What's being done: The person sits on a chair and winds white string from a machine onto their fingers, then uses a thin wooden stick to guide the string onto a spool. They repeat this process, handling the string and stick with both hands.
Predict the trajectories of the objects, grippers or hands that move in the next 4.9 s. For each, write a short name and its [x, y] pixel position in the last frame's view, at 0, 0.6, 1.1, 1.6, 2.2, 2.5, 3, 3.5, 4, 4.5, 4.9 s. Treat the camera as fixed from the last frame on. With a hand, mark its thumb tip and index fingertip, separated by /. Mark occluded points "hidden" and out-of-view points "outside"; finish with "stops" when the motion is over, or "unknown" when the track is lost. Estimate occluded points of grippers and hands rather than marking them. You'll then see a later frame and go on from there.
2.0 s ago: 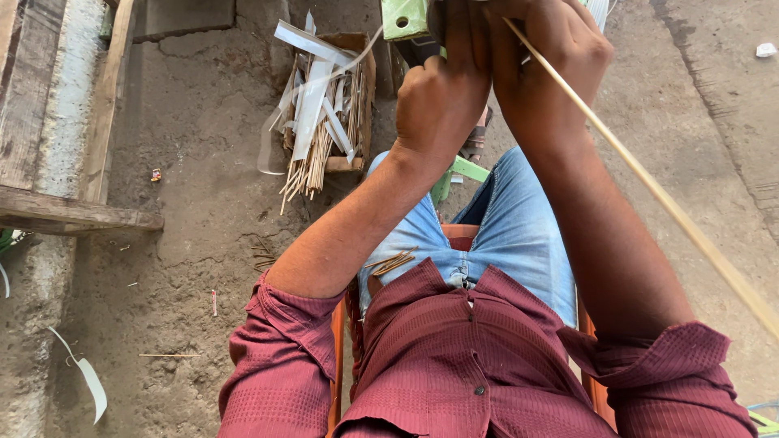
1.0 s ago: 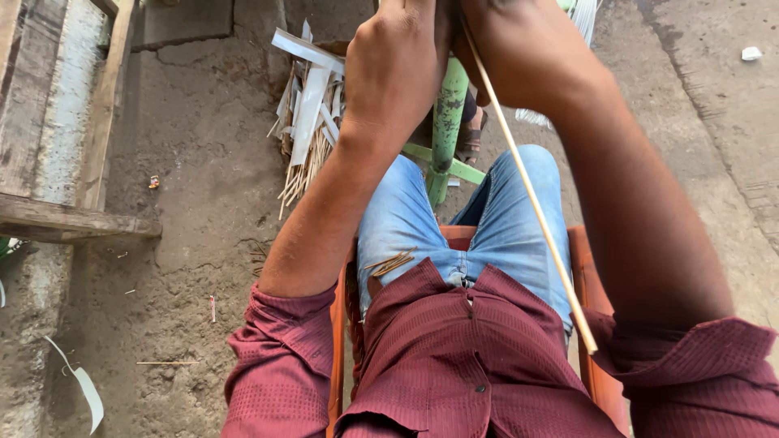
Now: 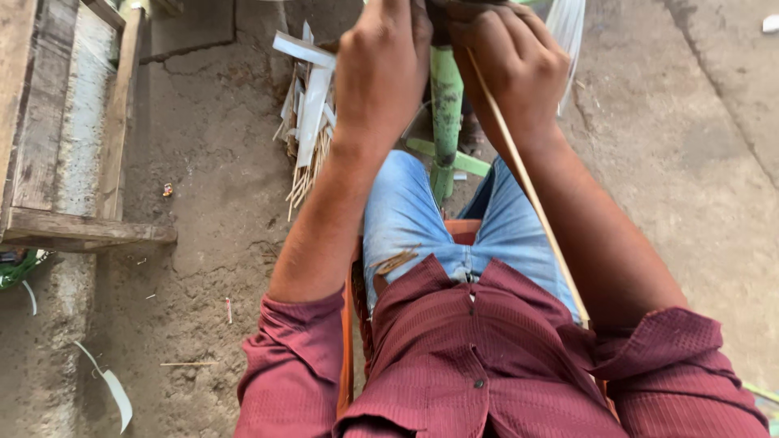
thin wooden stick: [526, 183] [515, 146] [501, 151] [486, 137] [495, 120] [566, 1] [487, 276] [495, 269] stops
left hand: [420, 7]/outside [426, 8]/outside [425, 14]/outside [423, 12]/outside [422, 19]/outside [430, 25]/outside [416, 24]/[410, 14] [447, 62]/[463, 19] [435, 46]/[425, 52] [435, 55]/[443, 29] [427, 53]/[435, 19]
right hand: [461, 33]/[463, 30] [461, 40]/[467, 35] [456, 26]/[461, 22] [455, 24]/[453, 13] [451, 16]/[454, 3] outside [526, 287]/[523, 282] [500, 103]/[498, 57] [493, 24]/[492, 21] [477, 42]/[493, 23] [479, 72]/[473, 8]

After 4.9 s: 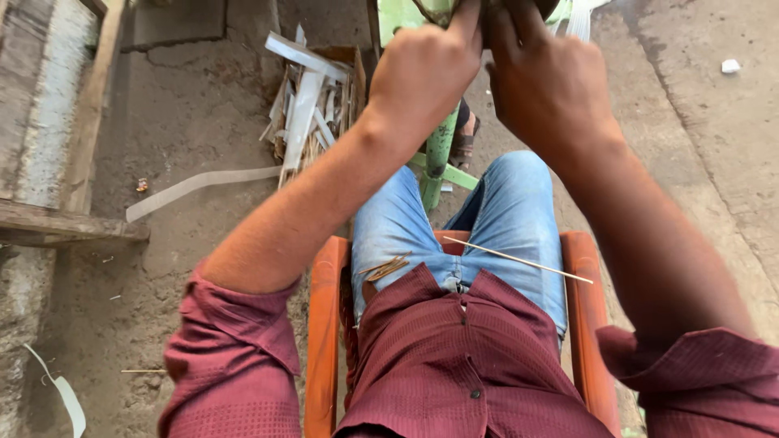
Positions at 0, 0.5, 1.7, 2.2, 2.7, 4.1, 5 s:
coil of white wire: [579, 22] [579, 22] [579, 22] [579, 22] [619, 49] [445, 191] [469, 179]
left hand: [444, 51]/[454, 18] [428, 144]/[442, 115] [338, 183]/[332, 168] [406, 203]/[408, 193] [480, 265]/[484, 246] [416, 210]/[444, 202] [413, 214]/[379, 105]
right hand: [497, 73]/[497, 8] [519, 228]/[533, 193] [669, 144]/[656, 153] [545, 27]/outside [760, 4]/[738, 16] [443, 154]/[454, 134] [478, 254]/[487, 234]

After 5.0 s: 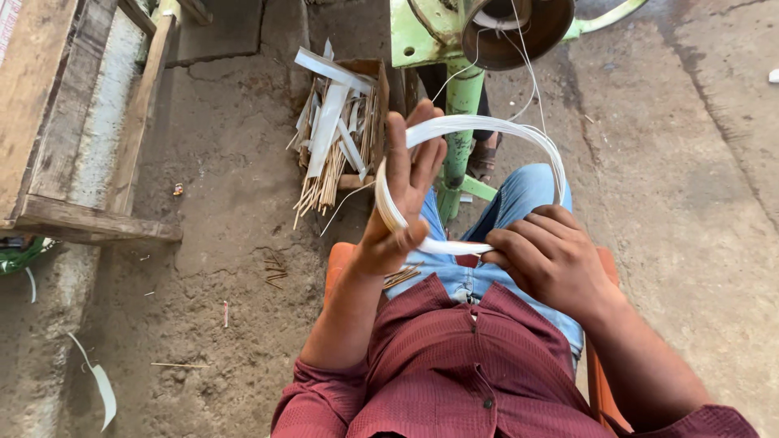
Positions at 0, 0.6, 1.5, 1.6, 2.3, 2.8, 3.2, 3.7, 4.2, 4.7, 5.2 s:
coil of white wire: [471, 185] [469, 188] [509, 196] [514, 198] [468, 188] [457, 195] [460, 192] [464, 192] [460, 196] stops
left hand: [417, 216]/[391, 113] [416, 211]/[406, 125] [432, 210]/[438, 139] [436, 213]/[438, 140] [386, 207]/[378, 134] [387, 208]/[383, 136] [387, 209]/[381, 140] [386, 209]/[378, 141] [385, 214]/[375, 139] stops
right hand: [483, 259]/[492, 240] [485, 239]/[530, 142] [460, 248]/[473, 229] [464, 245]/[484, 230] [546, 259]/[560, 241] [683, 342]/[689, 309] [686, 358]/[706, 312] [745, 358]/[737, 309] [708, 365]/[698, 314] [690, 362]/[681, 314] [717, 365]/[677, 309]

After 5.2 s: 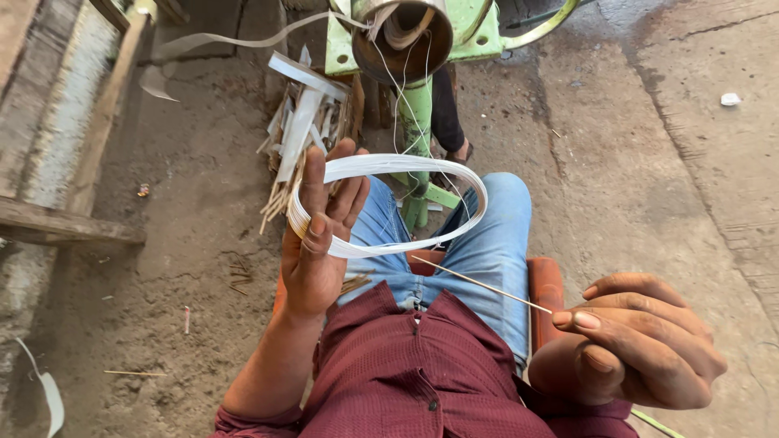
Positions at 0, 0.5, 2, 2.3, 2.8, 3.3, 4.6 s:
left hand: [321, 221]/[316, 149] [324, 218]/[316, 148] [332, 223]/[331, 156] [332, 223]/[330, 156] [333, 224]/[328, 155] [336, 229]/[332, 154] [303, 216]/[296, 143]
right hand: [608, 364]/[589, 311] [612, 358]/[592, 311] [597, 352]/[587, 307] [591, 354]/[586, 306] [587, 353]/[588, 307] [535, 290]/[551, 258] [492, 205]/[485, 181]

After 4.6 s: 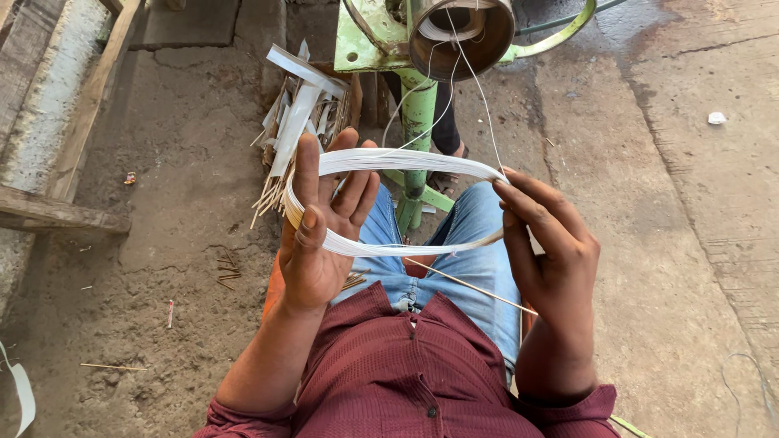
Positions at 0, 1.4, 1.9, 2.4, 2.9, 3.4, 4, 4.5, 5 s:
coil of white wire: [399, 201] [417, 191] [390, 181] [340, 147] [434, 146] [437, 140] [473, 138] [474, 141] [474, 154]
left hand: [314, 212]/[308, 134] [347, 190]/[348, 119] [337, 180]/[340, 116] [286, 152]/[267, 93] [401, 92]/[443, 49] [430, 104]/[458, 55] [459, 61]/[520, 58] [458, 82]/[504, 48] [454, 85]/[499, 55]
right hand: [507, 209]/[502, 183] [374, 249]/[386, 229] [439, 197]/[458, 168] [491, 188]/[473, 173] [498, 151]/[476, 112] [445, 197]/[476, 112] [476, 184]/[489, 129] [466, 190]/[510, 121] [514, 149]/[511, 124]

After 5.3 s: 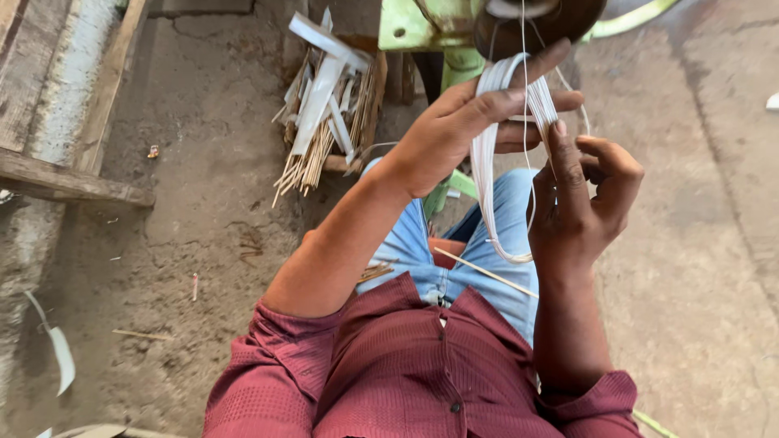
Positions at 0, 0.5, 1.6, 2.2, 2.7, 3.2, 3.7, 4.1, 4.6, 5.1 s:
coil of white wire: [514, 152] [518, 171] [510, 185] [508, 188] stops
left hand: [514, 92]/[548, 56] [511, 108]/[549, 69] [494, 120]/[541, 79] [489, 122]/[538, 78] [490, 124]/[531, 83] [495, 124]/[536, 83] stops
right hand: [563, 164]/[554, 132] [573, 168]/[566, 140] [559, 178]/[551, 146] [556, 182]/[547, 148] [553, 182]/[547, 148] [555, 182]/[549, 149] stops

